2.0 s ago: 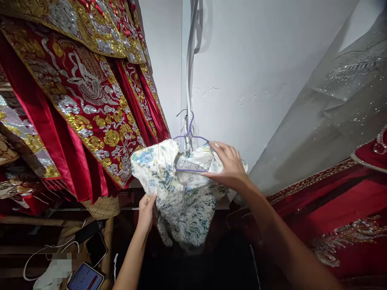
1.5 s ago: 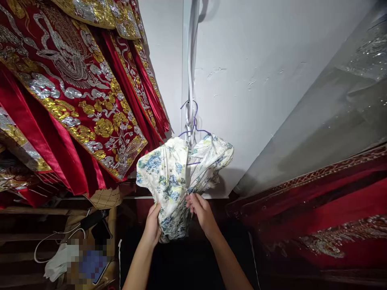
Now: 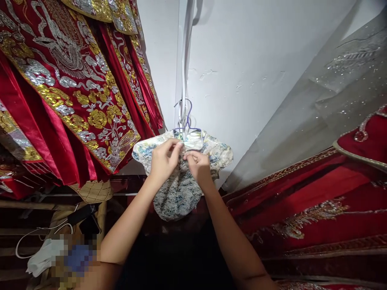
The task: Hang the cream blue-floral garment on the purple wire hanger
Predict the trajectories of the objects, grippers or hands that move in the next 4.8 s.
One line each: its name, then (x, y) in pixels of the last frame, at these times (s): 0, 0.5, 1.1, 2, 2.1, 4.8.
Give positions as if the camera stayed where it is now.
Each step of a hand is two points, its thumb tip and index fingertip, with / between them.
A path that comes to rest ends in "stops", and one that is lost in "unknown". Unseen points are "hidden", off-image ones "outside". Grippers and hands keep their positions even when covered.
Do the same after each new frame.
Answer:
cream blue-floral garment: (180, 171) (185, 162) (187, 203) (177, 181) (180, 177) (170, 188)
purple wire hanger: (187, 131) (187, 131) (187, 131) (187, 131) (197, 139) (202, 136)
left hand: (182, 142)/(182, 145) (141, 158)/(141, 163) (191, 172)/(195, 174) (147, 163)/(150, 163) (153, 151)/(155, 152) (168, 148)/(173, 140)
right hand: (188, 156)/(184, 161) (181, 179)/(177, 187) (193, 178)/(180, 179) (207, 164)/(208, 165) (208, 165)/(208, 166) (188, 175)/(178, 160)

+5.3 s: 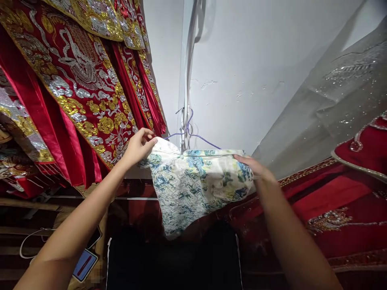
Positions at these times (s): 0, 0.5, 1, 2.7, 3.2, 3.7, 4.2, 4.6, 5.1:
cream blue-floral garment: (190, 182) (192, 182) (189, 187) (184, 169) (187, 171) (189, 178) (179, 168) (186, 177) (183, 208)
purple wire hanger: (189, 140) (187, 141) (172, 140) (183, 140) stops
left hand: (158, 141)/(158, 138) (152, 147)/(152, 148) (182, 152)/(184, 148) (169, 183)/(173, 178) (185, 198)/(186, 202) (187, 176)/(186, 170) (138, 143)/(139, 143) (162, 174)/(161, 177) (177, 180)/(180, 169)
right hand: (224, 158)/(220, 160) (235, 156)/(222, 160) (210, 214)/(207, 200) (187, 187)/(185, 197) (185, 182)/(184, 193) (186, 150)/(183, 159) (184, 170)/(183, 179) (186, 186)/(186, 200) (181, 203)/(173, 192)

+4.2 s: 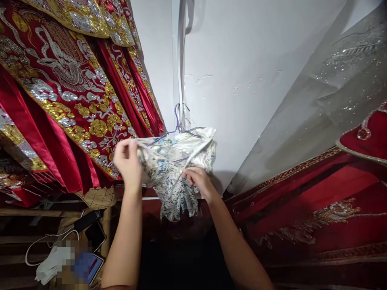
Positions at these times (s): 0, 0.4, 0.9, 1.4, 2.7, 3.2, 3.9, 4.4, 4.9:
cream blue-floral garment: (178, 168) (186, 176) (184, 209) (180, 194) (196, 183) (194, 184) (194, 168) (186, 222) (176, 179)
purple wire hanger: (178, 140) (178, 140) (178, 140) (178, 140) (184, 139) (178, 139) (173, 127) (171, 178) (196, 141)
left hand: (134, 145)/(135, 145) (162, 175)/(162, 178) (177, 181)/(179, 169) (147, 193)/(150, 195) (150, 147)/(157, 141) (154, 142)/(159, 144) (155, 139)/(151, 144) (186, 171)/(184, 172) (141, 166)/(154, 165)
right hand: (184, 169)/(183, 179) (187, 186)/(188, 199) (182, 204)/(173, 193) (191, 157)/(189, 157) (230, 163)/(228, 141) unknown

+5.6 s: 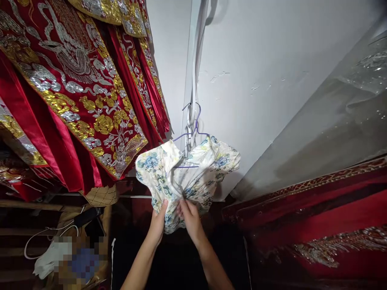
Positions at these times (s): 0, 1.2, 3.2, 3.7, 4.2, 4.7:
cream blue-floral garment: (183, 177) (190, 175) (187, 218) (189, 204) (184, 194) (187, 190)
purple wire hanger: (195, 143) (195, 143) (195, 143) (195, 143) (195, 143) (214, 149)
left hand: (165, 200)/(164, 192) (194, 203)/(197, 207) (187, 191)/(191, 193) (178, 210)/(176, 215) (153, 188)/(149, 187) (168, 149)/(176, 139)
right hand: (183, 198)/(181, 209) (206, 160)/(202, 167) unknown

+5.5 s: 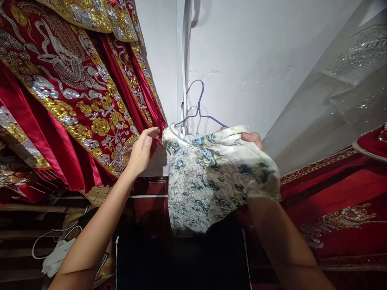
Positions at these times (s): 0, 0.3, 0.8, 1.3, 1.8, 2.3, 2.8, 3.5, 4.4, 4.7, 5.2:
cream blue-floral garment: (209, 176) (181, 223) (166, 197) (184, 174) (191, 173) (178, 167) (174, 176) (192, 173) (181, 168) (190, 178) (188, 209)
purple wire hanger: (200, 122) (175, 166) (154, 166) (179, 123) (183, 141) (182, 138) stops
left hand: (151, 137)/(159, 130) (183, 173)/(182, 167) (146, 161)/(149, 153) (165, 168)/(151, 160) (176, 167)/(169, 167) (176, 195)/(176, 190) (177, 206)/(177, 196) (186, 203)/(185, 205) (141, 165)/(142, 169) (166, 176)/(168, 177) (181, 191)/(185, 191)
right hand: (238, 139)/(218, 140) (176, 214)/(173, 207) (206, 164)/(207, 174) (231, 127)/(225, 134) (235, 154)/(227, 156) (190, 190)/(186, 193) (180, 200)/(181, 210) (189, 139)/(185, 147) (186, 183)/(185, 193) (186, 191)/(186, 199) (187, 194)/(183, 189)

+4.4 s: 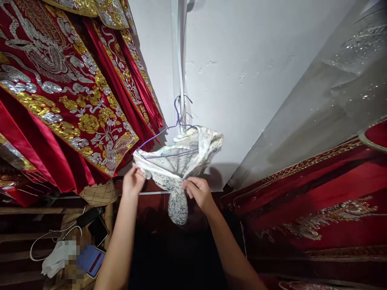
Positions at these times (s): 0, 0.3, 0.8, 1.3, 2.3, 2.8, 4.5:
cream blue-floral garment: (180, 165) (189, 175) (188, 206) (175, 196) (199, 179) (187, 179) (189, 170)
purple wire hanger: (177, 135) (177, 135) (177, 135) (177, 135) (182, 140) (177, 135) (200, 121)
left hand: (138, 163)/(139, 167) (165, 173)/(166, 174) (180, 188)/(185, 189) (146, 184)/(148, 189) (152, 142)/(156, 143) (144, 144)/(145, 143) unknown
right hand: (185, 180)/(185, 190) (185, 188)/(186, 196) (186, 192)/(182, 187) (199, 165)/(191, 155) (237, 147)/(235, 146) unknown

